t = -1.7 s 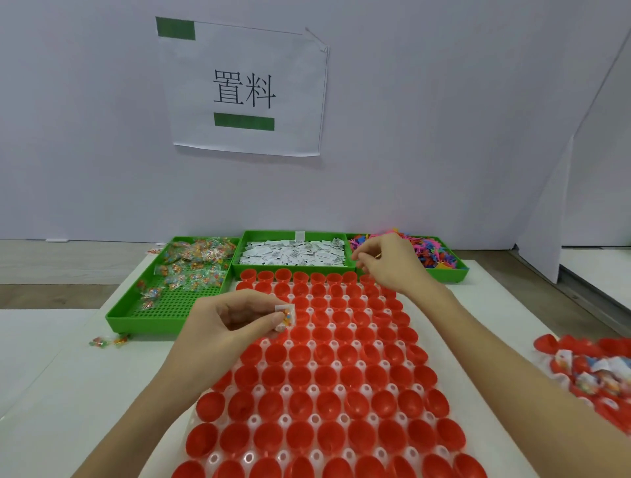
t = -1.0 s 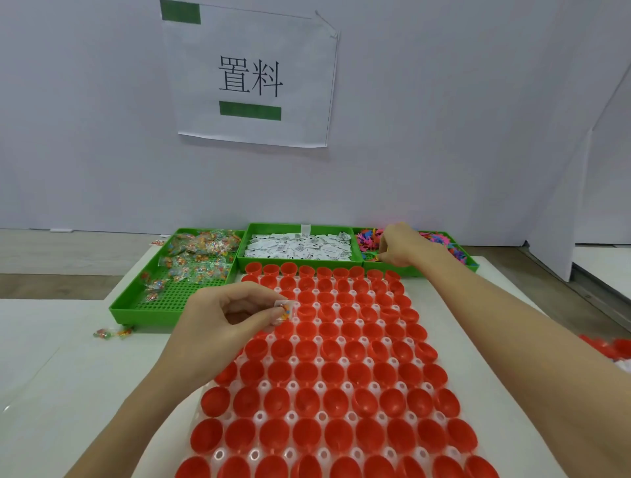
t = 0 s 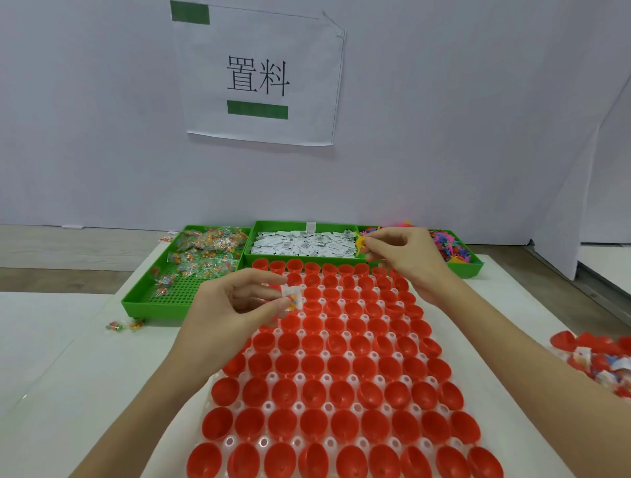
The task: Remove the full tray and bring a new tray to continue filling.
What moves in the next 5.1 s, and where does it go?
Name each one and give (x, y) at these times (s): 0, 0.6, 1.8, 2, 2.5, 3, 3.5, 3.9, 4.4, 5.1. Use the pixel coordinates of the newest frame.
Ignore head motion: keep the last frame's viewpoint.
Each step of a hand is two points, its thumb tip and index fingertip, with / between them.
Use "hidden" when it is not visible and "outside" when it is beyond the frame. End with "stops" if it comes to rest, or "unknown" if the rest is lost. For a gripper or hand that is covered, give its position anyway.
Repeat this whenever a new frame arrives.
clear candy packet with white slip: (293, 298) (294, 304) (255, 257) (258, 259) (256, 253) (258, 263) stops
small yellow plastic toy: (361, 243) (308, 289) (262, 262) (263, 262) hidden hidden hidden hidden hidden hidden
left hand: (289, 303)/(287, 284) (293, 306)/(290, 297) (256, 253)/(251, 248) (259, 257)/(256, 253) (255, 249)/(249, 247) (257, 262)/(253, 261) (256, 260)/(254, 260) (257, 260)/(257, 261) (228, 241)/(232, 238) (228, 269)/(229, 270)
right hand: (366, 241)/(362, 241) (315, 283)/(308, 286) (255, 251)/(258, 250) (261, 254)/(264, 251) (258, 246)/(262, 244) (261, 258)/(263, 255) (258, 261)/(263, 256) (263, 257)/(267, 256) (297, 238)/(290, 240) (395, 269)/(382, 271)

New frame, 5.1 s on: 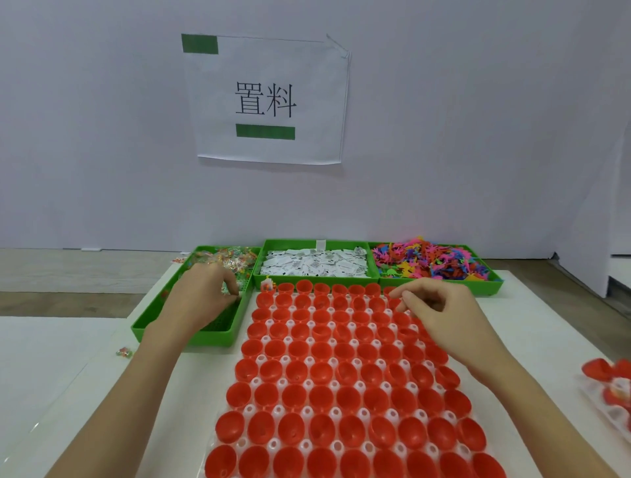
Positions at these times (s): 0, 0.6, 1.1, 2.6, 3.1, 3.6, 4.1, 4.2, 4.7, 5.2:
clear candy packet: hidden (290, 303) (274, 324) (277, 317) (307, 352) (305, 347) (305, 351) (305, 351) (299, 347) (294, 341)
white paper slip: hidden hidden hidden (346, 261) (321, 346) (307, 354) (310, 355) (309, 354) (303, 350) (298, 343)
left hand: (236, 293)/(237, 293) (290, 305)/(290, 297) (276, 329)/(270, 324) (271, 320)/(268, 315) (302, 352)/(303, 344) (298, 347)/(292, 325) (302, 355)/(295, 342) (302, 355)/(294, 343) (294, 348)/(289, 337) (290, 344)/(287, 333)
right hand: (406, 293)/(392, 295) (409, 296)/(394, 300) (375, 282)/(362, 279) (344, 264)/(345, 259) (327, 339)/(315, 331) (313, 346)/(306, 339) (379, 277)/(370, 273) (400, 259)/(394, 260) (440, 269)/(439, 268) (396, 266)/(397, 266)

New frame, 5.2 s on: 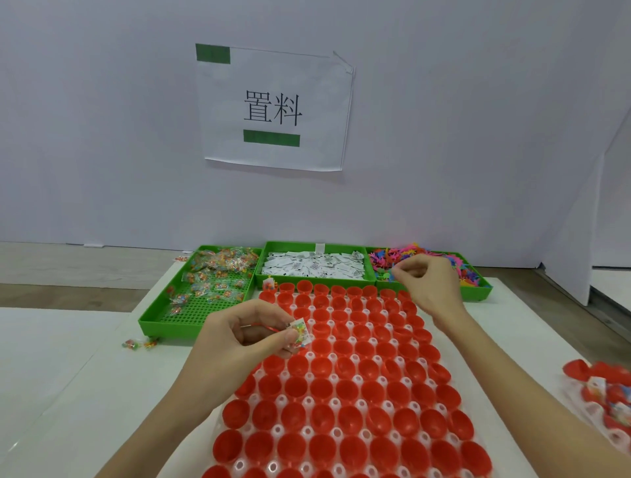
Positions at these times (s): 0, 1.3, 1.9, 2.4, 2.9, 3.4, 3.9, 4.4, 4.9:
clear candy packet: (300, 333) (294, 300) (283, 279) (283, 285) stops
white paper slip: (304, 335) (295, 303) (285, 280) hidden hidden hidden hidden hidden hidden
small blue plastic toy: (391, 275) (295, 292) hidden hidden hidden hidden hidden hidden hidden
clear candy packet: hidden hidden hidden hidden hidden hidden hidden (242, 257) (275, 317)
left hand: (295, 336)/(293, 325) (293, 298)/(290, 289) (281, 299)/(283, 259) (284, 297)/(289, 259) (285, 297)/(290, 270) (284, 275)/(285, 269) (232, 298)/(245, 289) (240, 251)/(241, 258) (272, 316)/(287, 312)
right hand: (394, 269)/(395, 269) (298, 300)/(295, 296) (288, 277)/(287, 276) (288, 283)/(288, 281) (290, 281)/(291, 278) (310, 253)/(303, 258) (383, 290)/(369, 291) (397, 298)/(384, 299) (383, 297)/(370, 293)

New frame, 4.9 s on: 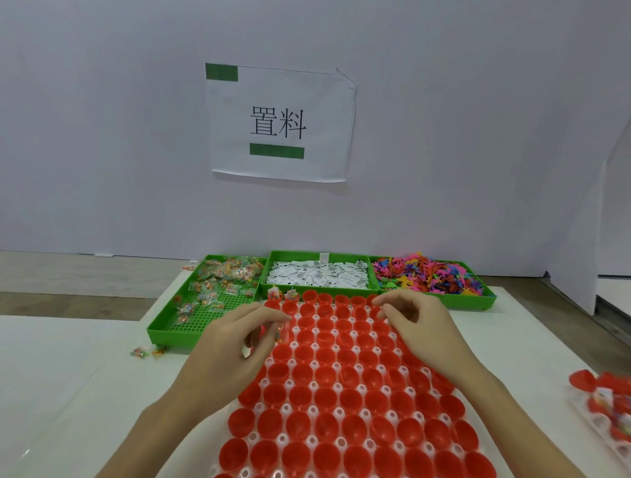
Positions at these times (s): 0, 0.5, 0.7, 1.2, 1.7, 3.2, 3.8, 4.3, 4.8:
clear candy packet: (280, 326) hidden hidden hidden hidden hidden hidden (288, 322) (313, 339)
white paper slip: hidden hidden hidden hidden hidden (357, 272) (359, 271) (330, 302) (317, 339)
left hand: (277, 325)/(291, 322) (271, 329)/(280, 325) (271, 331)/(278, 327) (269, 332)/(277, 328) (264, 330)/(272, 325) (261, 329)/(271, 325) (268, 324)/(272, 318) (282, 325)/(285, 310) (309, 349)/(305, 342)
right hand: (386, 306)/(373, 303) (373, 278)/(363, 275) (356, 285)/(361, 284) (353, 284)/(356, 282) (353, 275)/(356, 278) (362, 274)/(374, 284) (368, 275)/(357, 259) (330, 302)/(326, 297) (324, 343)/(313, 337)

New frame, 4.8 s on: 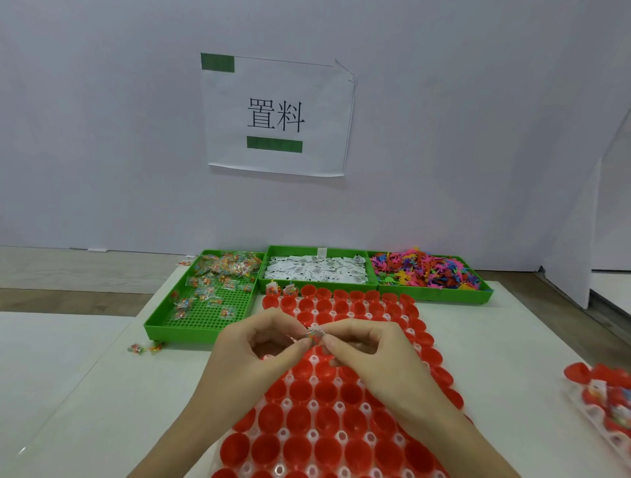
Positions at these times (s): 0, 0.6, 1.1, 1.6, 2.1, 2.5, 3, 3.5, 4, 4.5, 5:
clear candy packet: (314, 334) (307, 337) (300, 335) (301, 336) (295, 335) (304, 341) (299, 335) (313, 272) (304, 288) stops
white paper slip: (317, 334) (310, 341) (303, 339) (303, 339) (297, 338) (304, 339) (300, 331) (314, 273) hidden hidden hidden
small pink plastic toy: hidden hidden hidden hidden (412, 264) (312, 324) (304, 324) (319, 262) hidden hidden hidden
left hand: (309, 344)/(306, 337) (306, 340)/(306, 328) (300, 338)/(298, 328) (300, 338)/(298, 329) (296, 338)/(297, 330) (303, 345)/(299, 329) (300, 340)/(298, 328) (307, 294)/(300, 258) (307, 299)/(308, 263) (306, 299)/(310, 268) (308, 299)/(312, 268)
right hand: (325, 338)/(313, 331) (363, 298)/(352, 299) (408, 261)/(404, 254) (419, 265)/(413, 255) (412, 269)/(410, 266) (317, 330)/(316, 326) (302, 336)/(301, 323) (314, 269)/(316, 267) (304, 287)/(306, 282) (301, 291)/(311, 286) (315, 288)/(314, 287)

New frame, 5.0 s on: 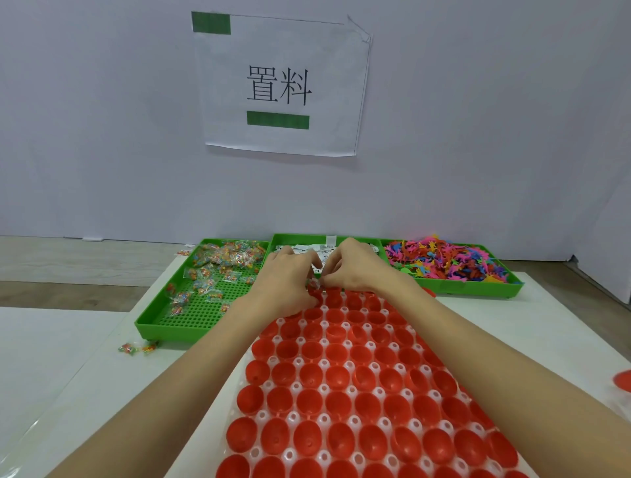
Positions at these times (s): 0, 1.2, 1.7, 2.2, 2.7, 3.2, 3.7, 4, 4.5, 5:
clear candy packet: hidden hidden hidden (211, 302) hidden hidden hidden hidden hidden (327, 337)
white paper slip: hidden hidden hidden hidden hidden hidden hidden hidden (368, 252) (362, 326)
left hand: (316, 293)/(320, 259) (321, 292)/(316, 260) (250, 260)/(259, 250) (216, 304)/(216, 290) (231, 311)/(242, 293) (279, 321)/(284, 307) (262, 336)/(276, 307) (265, 334)/(276, 307) (271, 324)/(273, 304) (324, 344)/(329, 314)
right hand: (325, 281)/(323, 280) (308, 275)/(317, 275) (385, 258)/(374, 267) (423, 302)/(407, 316) (434, 300)/(418, 313) (400, 315)/(385, 322) (366, 260)/(368, 264) (363, 272)/(370, 266) (371, 253)/(374, 260) (369, 327)/(361, 319)

